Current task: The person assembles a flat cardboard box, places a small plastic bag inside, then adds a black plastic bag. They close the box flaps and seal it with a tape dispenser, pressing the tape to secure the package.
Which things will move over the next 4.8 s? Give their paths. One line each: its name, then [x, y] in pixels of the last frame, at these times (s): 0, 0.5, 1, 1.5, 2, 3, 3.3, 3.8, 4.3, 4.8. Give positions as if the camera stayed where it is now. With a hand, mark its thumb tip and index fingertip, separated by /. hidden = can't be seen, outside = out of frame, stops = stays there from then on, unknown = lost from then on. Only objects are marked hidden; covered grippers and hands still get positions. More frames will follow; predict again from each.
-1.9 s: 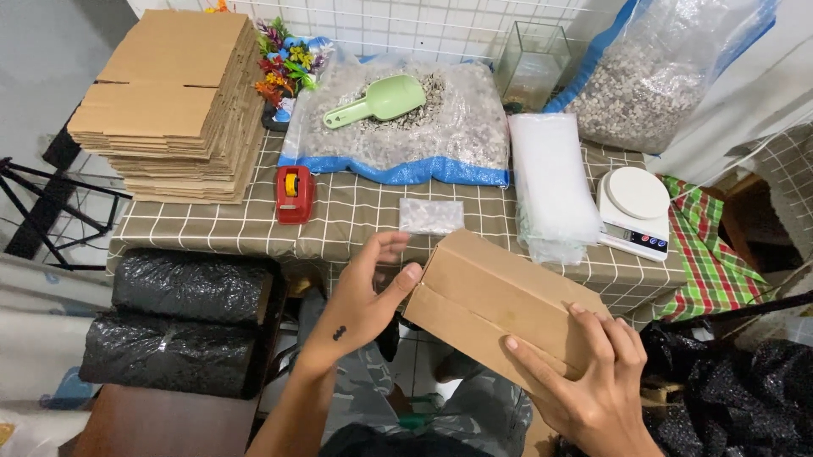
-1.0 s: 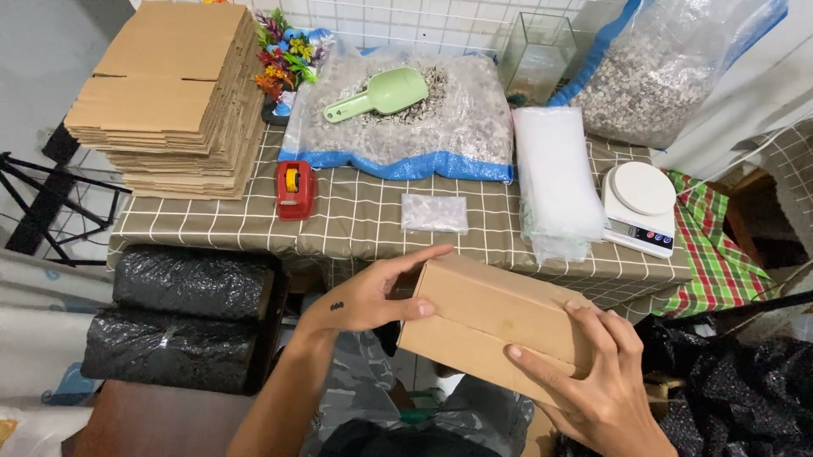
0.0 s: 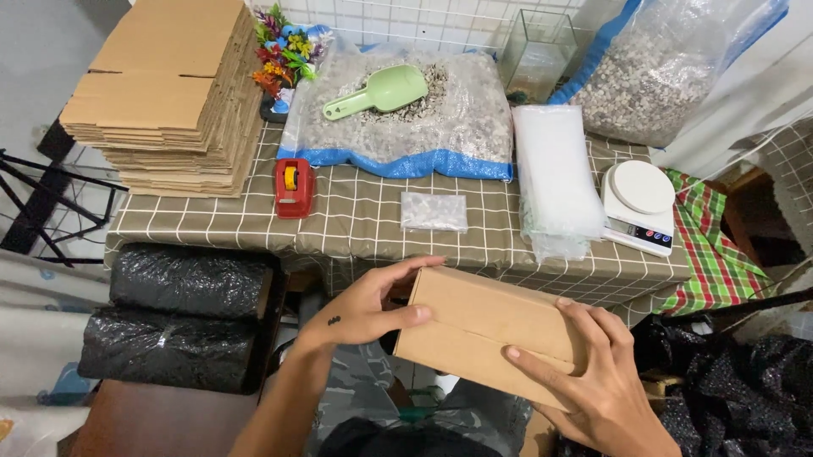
small brown cardboard box: [490, 333] [493, 334] [481, 304] [472, 278] [481, 270] [499, 314] [508, 293] [577, 266] [616, 275] [572, 252]
left hand: [428, 310]/[447, 260] [413, 271]/[442, 262] [420, 348]/[417, 249] [410, 329]/[392, 243] [419, 317]/[403, 243] [423, 247]/[449, 270] [430, 220]/[454, 247] [435, 221]/[445, 183] [445, 239]/[441, 195] [429, 232]/[434, 215]
right hand: [530, 391]/[513, 349] [530, 392]/[524, 337] [516, 368]/[574, 282] [534, 347]/[568, 277] [545, 334]/[564, 274] [595, 341]/[567, 250] [580, 297]/[568, 239] [662, 268]/[628, 261] [708, 274]/[667, 255] [652, 243]/[623, 229]

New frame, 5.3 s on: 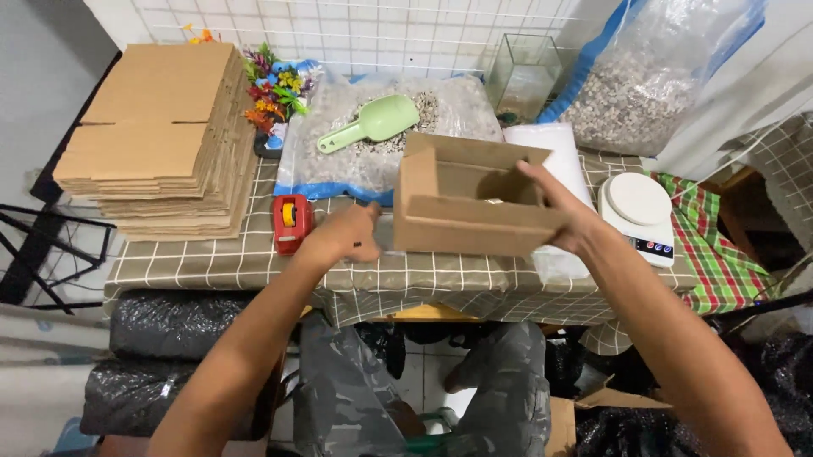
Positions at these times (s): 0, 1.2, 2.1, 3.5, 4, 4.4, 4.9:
small brown cardboard box: [475, 197] [443, 198] [458, 197] [418, 209] [434, 206] stops
small clear plastic packet: [385, 232] [366, 226] stops
left hand: [374, 257]/[369, 238] [466, 232]/[466, 211] [469, 224]/[473, 221] [457, 235]/[460, 233] unknown
right hand: [523, 161]/[515, 190] [494, 225]/[487, 208] [485, 221]/[484, 219] [590, 426]/[599, 410] outside outside outside

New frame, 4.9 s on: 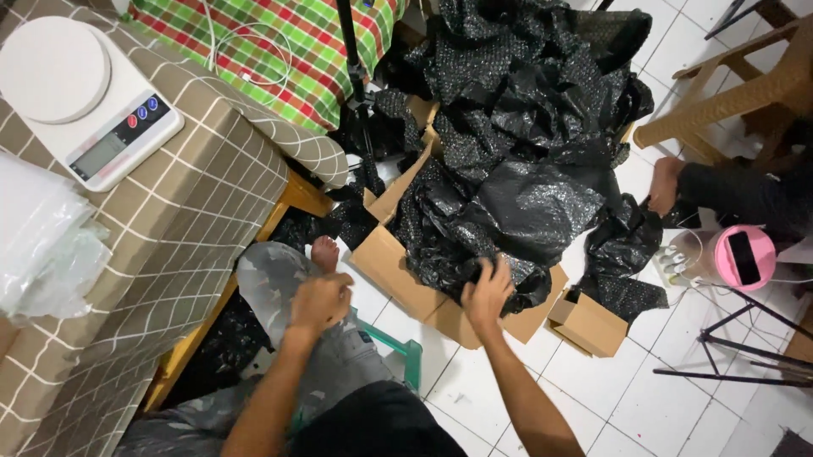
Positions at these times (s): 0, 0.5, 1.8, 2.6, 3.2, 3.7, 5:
black plastic bag: hidden [434, 262] [162, 412] outside outside outside outside
left hand: [346, 287]/[353, 284] [338, 293]/[347, 291] outside/[67, 450] outside outside outside outside
right hand: [469, 287]/[481, 260] [443, 279]/[439, 266] [226, 373]/[233, 362] outside outside outside outside

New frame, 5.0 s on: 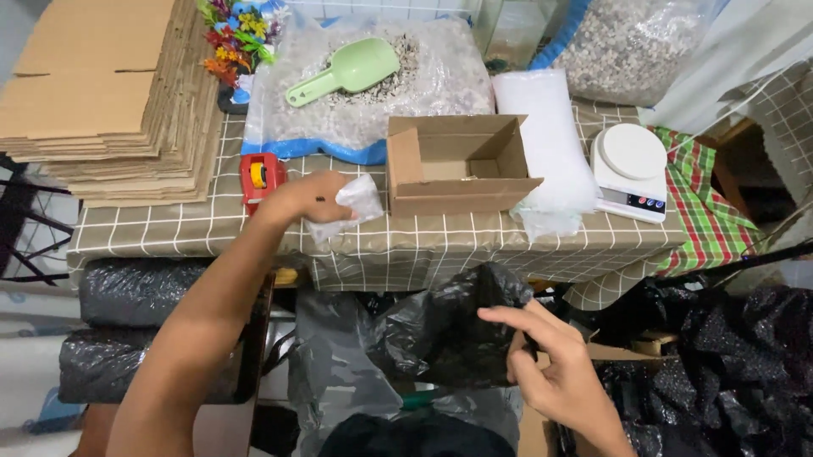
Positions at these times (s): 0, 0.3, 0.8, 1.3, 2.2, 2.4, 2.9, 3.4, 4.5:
small clear plastic packet: [348, 207] [352, 209] [436, 291] [404, 250] [373, 210] [358, 202] [351, 201] [314, 205] hidden
black plastic bag: [451, 330] [415, 313] [447, 328] [378, 267] [350, 227] [342, 204] [326, 192] [303, 181] [319, 169]
left hand: [353, 217]/[350, 211] [354, 225]/[350, 220] [438, 305]/[422, 297] [406, 276]/[404, 252] [353, 217]/[342, 204] [330, 210]/[331, 195] [333, 211]/[331, 204] [285, 173]/[246, 127] [337, 237]/[264, 191]
right hand: [516, 343]/[483, 312] [476, 325]/[464, 264] [478, 329]/[502, 236] [406, 327]/[395, 256] [399, 242]/[370, 157] [389, 227]/[359, 141] [370, 225]/[326, 158] [379, 178]/[343, 106] [371, 227]/[399, 197]

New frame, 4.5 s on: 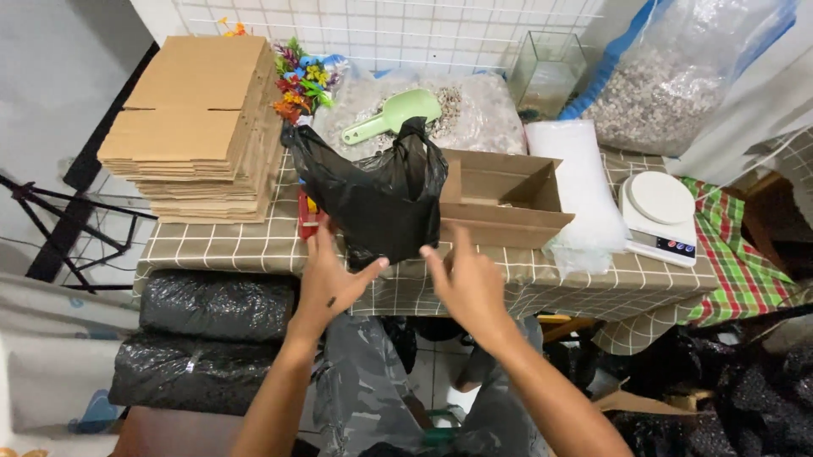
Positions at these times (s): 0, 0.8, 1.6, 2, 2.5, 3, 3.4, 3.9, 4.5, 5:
black plastic bag: [375, 197] [389, 202] [411, 239] [425, 228] [469, 285] [463, 290] [492, 262] [523, 175] [497, 205] [487, 215]
left hand: [386, 259]/[324, 214] [363, 231]/[373, 246] [370, 225]/[371, 225] [474, 333]/[457, 257] [455, 316]/[458, 289] [460, 282]/[461, 263] [470, 244]/[475, 227] [507, 172]/[512, 158] [467, 209]/[473, 208] [473, 239]/[470, 214]
right hand: [418, 251]/[444, 226] [422, 242]/[430, 238] [429, 286]/[433, 269] [450, 297]/[457, 261] [458, 291]/[475, 276] [480, 294]/[479, 261] [518, 274]/[512, 239] [528, 172]/[527, 140] [513, 220]/[498, 208] [503, 233]/[493, 217]

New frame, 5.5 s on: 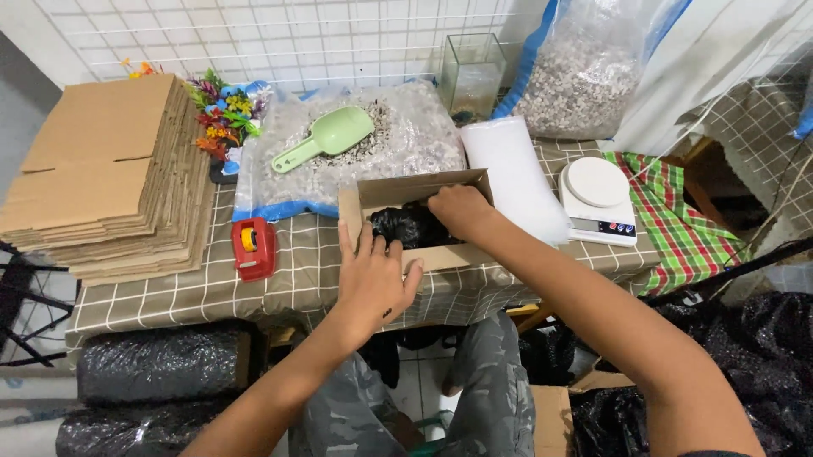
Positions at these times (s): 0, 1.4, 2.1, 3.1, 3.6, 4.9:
small brown cardboard box: [417, 222] [413, 218] [433, 210] [427, 210] [419, 216] [414, 216]
left hand: [418, 263]/[396, 249] [414, 256]/[396, 251] [381, 223]/[364, 192] [387, 207]/[374, 175] [378, 207]/[374, 181] [369, 227]/[378, 203]
right hand: [451, 222]/[442, 216] [449, 225]/[450, 230] [479, 221]/[491, 184] [466, 201]/[466, 168] [458, 193]/[469, 178] [467, 219]/[453, 198]

